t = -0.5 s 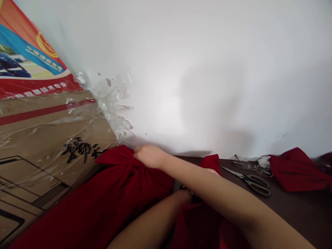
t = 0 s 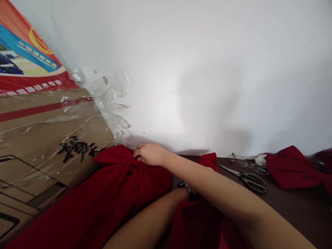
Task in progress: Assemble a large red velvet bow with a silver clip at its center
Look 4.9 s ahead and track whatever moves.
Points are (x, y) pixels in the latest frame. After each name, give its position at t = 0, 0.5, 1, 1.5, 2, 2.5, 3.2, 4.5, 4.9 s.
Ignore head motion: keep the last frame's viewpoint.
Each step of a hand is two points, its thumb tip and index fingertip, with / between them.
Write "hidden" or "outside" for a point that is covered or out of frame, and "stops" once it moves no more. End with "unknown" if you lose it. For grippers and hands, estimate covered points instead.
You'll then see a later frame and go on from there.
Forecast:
large red velvet bow with silver clip: hidden (212, 204) (215, 194) (219, 195) (220, 197) stops
right hand: (139, 158)/(136, 159) (208, 158)/(204, 156) (222, 172)/(220, 174) (220, 173)/(220, 176) (221, 171)/(221, 174) (223, 170)/(220, 172) (219, 175)/(220, 177) (220, 174)/(221, 176) (221, 173)/(221, 175)

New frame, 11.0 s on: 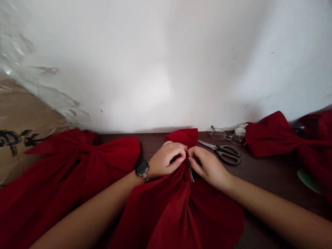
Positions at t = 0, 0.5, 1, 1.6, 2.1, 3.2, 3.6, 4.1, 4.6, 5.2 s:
left hand: (182, 157)/(184, 160) (181, 154)/(181, 157) (184, 155)/(185, 158) (186, 157)/(188, 161) (188, 157)/(188, 162) stops

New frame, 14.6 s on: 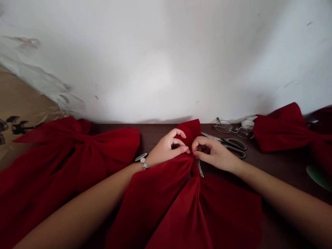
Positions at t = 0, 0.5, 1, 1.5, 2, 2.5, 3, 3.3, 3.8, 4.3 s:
right hand: (195, 154)/(195, 155) (194, 152)/(193, 154) (192, 155)/(193, 156) (191, 155)/(194, 156) (190, 155)/(194, 154) (191, 151)/(192, 152) (193, 149)/(195, 152) (194, 148)/(195, 152) (193, 152)/(191, 148) (192, 152)/(191, 147)

